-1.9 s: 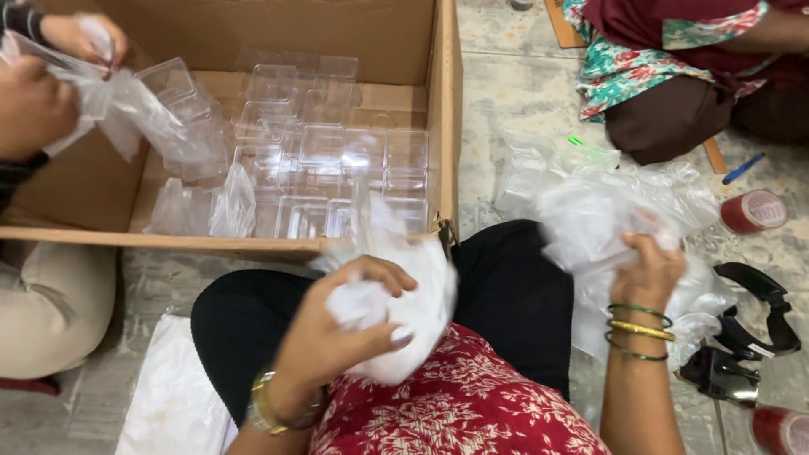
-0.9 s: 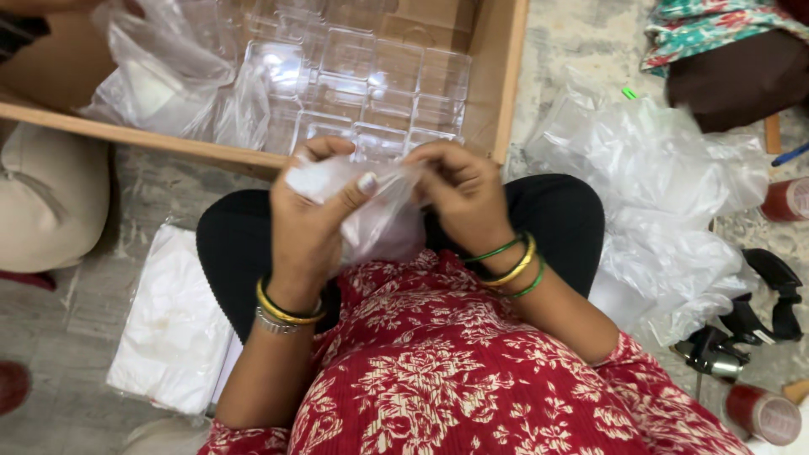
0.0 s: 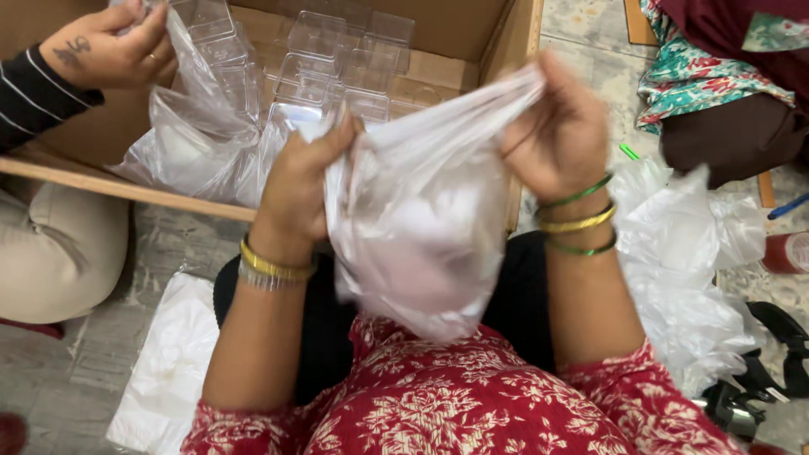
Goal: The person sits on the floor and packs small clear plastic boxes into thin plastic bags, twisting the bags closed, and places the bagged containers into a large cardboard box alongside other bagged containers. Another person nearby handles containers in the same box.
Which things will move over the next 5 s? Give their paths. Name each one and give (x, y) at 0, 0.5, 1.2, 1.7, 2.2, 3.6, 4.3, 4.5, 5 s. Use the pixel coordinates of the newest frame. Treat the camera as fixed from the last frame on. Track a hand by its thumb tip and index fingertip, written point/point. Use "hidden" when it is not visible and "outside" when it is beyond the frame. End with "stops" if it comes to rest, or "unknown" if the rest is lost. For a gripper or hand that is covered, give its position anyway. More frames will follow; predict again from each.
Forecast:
bunch of thin plastic bags: (398, 265) (390, 217) (406, 221) (407, 172) (383, 191) (427, 270) (408, 286) (402, 277) (394, 274)
thin plastic bag: (442, 164) (403, 70) (393, 74) (366, 24) (374, 76) (672, 277) hidden hidden hidden
small clear plastic box: hidden hidden hidden (387, 34) (414, 90) hidden hidden hidden hidden
left hand: (344, 120)/(356, 130) (374, 98)/(371, 111) (393, 118)/(388, 119) (382, 41)/(382, 45) (375, 48)/(372, 53) (425, 230)/(420, 203) (404, 240)/(393, 237) (401, 243)/(380, 218) (353, 183)/(355, 186)
right hand: (542, 71)/(526, 82) (420, 97)/(428, 78) (430, 94)/(422, 82) outside (480, 36)/(482, 32) (540, 219)/(542, 222) (422, 235)/(425, 227) (424, 218)/(421, 189) (449, 189)/(444, 205)

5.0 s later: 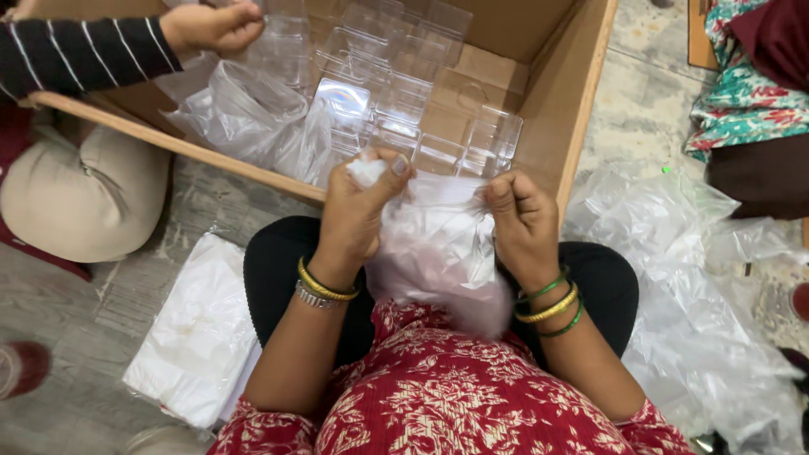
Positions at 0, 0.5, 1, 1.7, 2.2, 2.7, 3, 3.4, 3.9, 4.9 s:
bunch of thin plastic bags: (430, 259) (448, 249) (442, 219) (436, 224) (454, 158) (430, 287) (449, 315) (358, 343) (389, 313) (419, 302)
thin plastic bag: (442, 215) (514, 43) (453, 74) (452, 116) outside (476, 245) (483, 311) (684, 266) (720, 340) hidden
small clear plastic box: hidden hidden hidden (456, 129) (470, 18) (468, 256) (470, 336) (675, 278) hidden hidden
left hand: (404, 164)/(404, 167) (422, 74)/(443, 118) (434, 118)/(428, 124) (443, 114)/(433, 108) (441, 2)/outside (477, 132)/(478, 137) (495, 154)/(486, 143) (346, 304)/(368, 238) (410, 234)/(424, 216) (424, 251)/(405, 237)
right hand: (495, 184)/(486, 199) (611, 74)/(598, 69) (495, 119)/(497, 116) (480, 99)/(494, 75) outside (562, 156)/(520, 142) (537, 339)/(549, 227) (714, 287)/(745, 278) (685, 220)/(700, 224) (461, 264)/(464, 218)

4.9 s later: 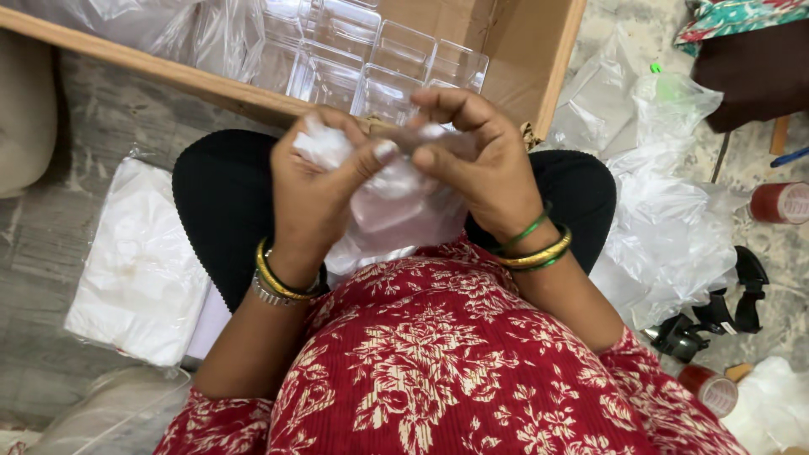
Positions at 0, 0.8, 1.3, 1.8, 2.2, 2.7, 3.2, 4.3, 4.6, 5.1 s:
bunch of thin plastic bags: (386, 202) (403, 174) (386, 141) (380, 141) (381, 118) (378, 181) (397, 229) (409, 184) (389, 206) (383, 264)
thin plastic bag: hidden (458, 5) (438, 49) (418, 36) outside (458, 52) (568, 283) (685, 258) hidden hidden
small clear plastic box: hidden hidden hidden hidden outside (446, 64) (556, 288) hidden hidden hidden
left hand: (387, 147)/(365, 132) outside/(342, 19) (385, 36)/(373, 35) (388, 29)/(369, 34) outside outside (513, 142)/(494, 148) (462, 124)/(436, 122) (406, 129)/(379, 115) (348, 134)/(382, 160)
right hand: (428, 159)/(430, 107) (537, 0)/outside (432, 62)/(430, 53) (423, 33)/(417, 22) outside (522, 11)/outside (548, 232)/(519, 194) (513, 160)/(511, 134) (452, 128)/(473, 119) (473, 154)/(459, 158)

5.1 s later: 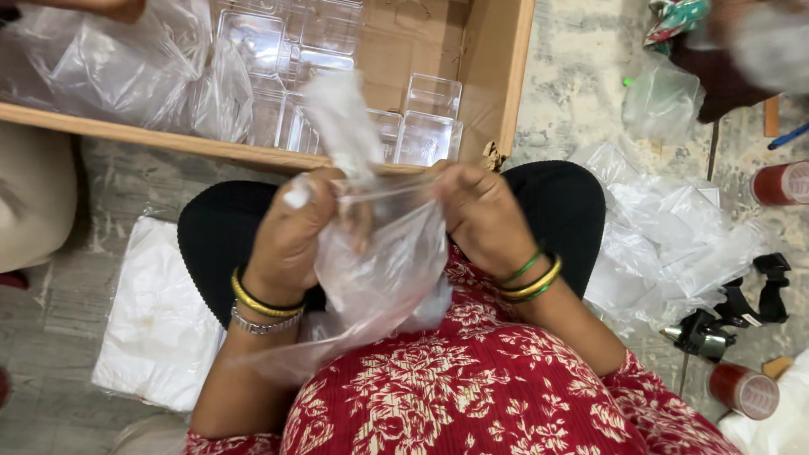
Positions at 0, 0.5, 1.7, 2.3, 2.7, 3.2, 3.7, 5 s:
bunch of thin plastic bags: (367, 291) (356, 133) (369, 131) (359, 204) (345, 101) (316, 286) (331, 267) (288, 175)
thin plastic bag: (392, 234) (395, 9) outside (388, 148) (541, 311) (685, 214) (695, 242) hidden
small clear plastic box: hidden hidden outside (406, 124) (541, 306) (677, 206) hidden hidden
left hand: (321, 173)/(357, 193) outside outside (328, 50)/(345, 50) (433, 152)/(430, 147) (308, 246)/(304, 153) (378, 192)/(386, 156) (333, 16)/(320, 19)
right hand: (446, 177)/(433, 182) outside outside (441, 70)/(405, 55) (513, 256)/(503, 253) (707, 219)/(731, 213) (628, 151)/(631, 148) (400, 59)/(397, 47)

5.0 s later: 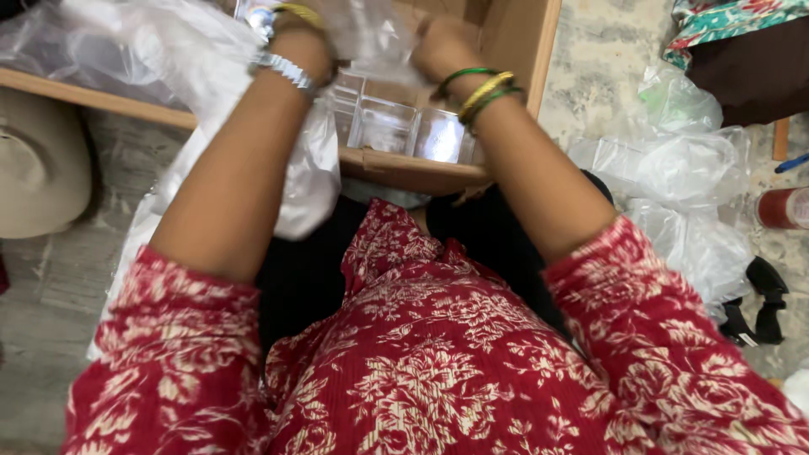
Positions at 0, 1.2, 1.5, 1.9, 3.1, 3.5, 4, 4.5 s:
bunch of thin plastic bags: (297, 164) (335, 198) (393, 262) (398, 276) (387, 215) (352, 203) (401, 224) (375, 219)
thin plastic bag: (373, 38) outside (451, 108) (445, 147) (626, 187) (663, 200) (686, 224) hidden
small clear plastic box: hidden (411, 42) (453, 132) (460, 176) (614, 192) hidden hidden hidden
left hand: (355, 6)/(341, 9) (364, 39)/(376, 63) (415, 88)/(428, 110) (436, 128)/(438, 142) (416, 168)/(392, 96) (313, 137)/(336, 112) (408, 151)/(388, 149) (375, 175)/(348, 174)
right hand: (419, 55)/(416, 43) (483, 6)/outside (542, 97)/(525, 64) (527, 166)/(501, 145) (682, 209)/(678, 194) (676, 224)/(701, 225) (453, 192)/(454, 165) (428, 152)/(431, 139)

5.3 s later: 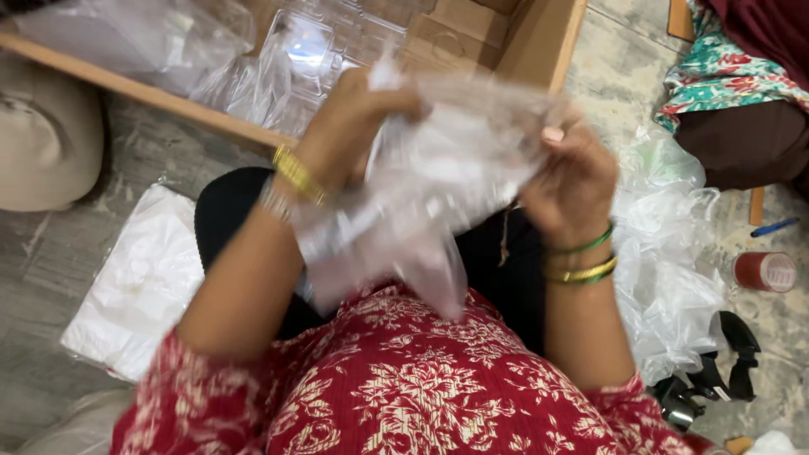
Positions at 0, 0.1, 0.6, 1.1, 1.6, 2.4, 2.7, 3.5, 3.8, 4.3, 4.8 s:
bunch of thin plastic bags: (386, 253) (377, 191) (400, 232) (398, 205) (388, 202) (346, 174) (354, 166) (350, 190) (449, 349) (420, 337) (416, 317)
thin plastic bag: (461, 145) (464, 89) (432, 169) (429, 120) (420, 107) (378, 67) (380, 74) (400, 77) (586, 319) (551, 295) (529, 285)
small clear plastic box: hidden hidden hidden hidden hidden (423, 142) (418, 132) (593, 169) (571, 285) (569, 294) (538, 285)
left hand: (412, 109)/(411, 112) (435, 49)/(427, 53) (419, 158)/(411, 152) (402, 117)/(391, 113) (400, 101)/(387, 97) (336, 35)/(318, 35) (347, 38)/(341, 41) (368, 9)/(365, 21) (595, 252)/(586, 257) (537, 246)/(533, 256) (514, 231)/(499, 252)
right hand: (546, 128)/(543, 117) (532, 94)/(545, 75) (457, 158)/(456, 154) (440, 105)/(442, 104) (434, 83)/(444, 88) (423, 131)/(432, 117) (414, 127)/(429, 101) (608, 236)/(644, 202) (568, 345)/(572, 329) (638, 348)/(630, 323) (588, 296)/(589, 274)

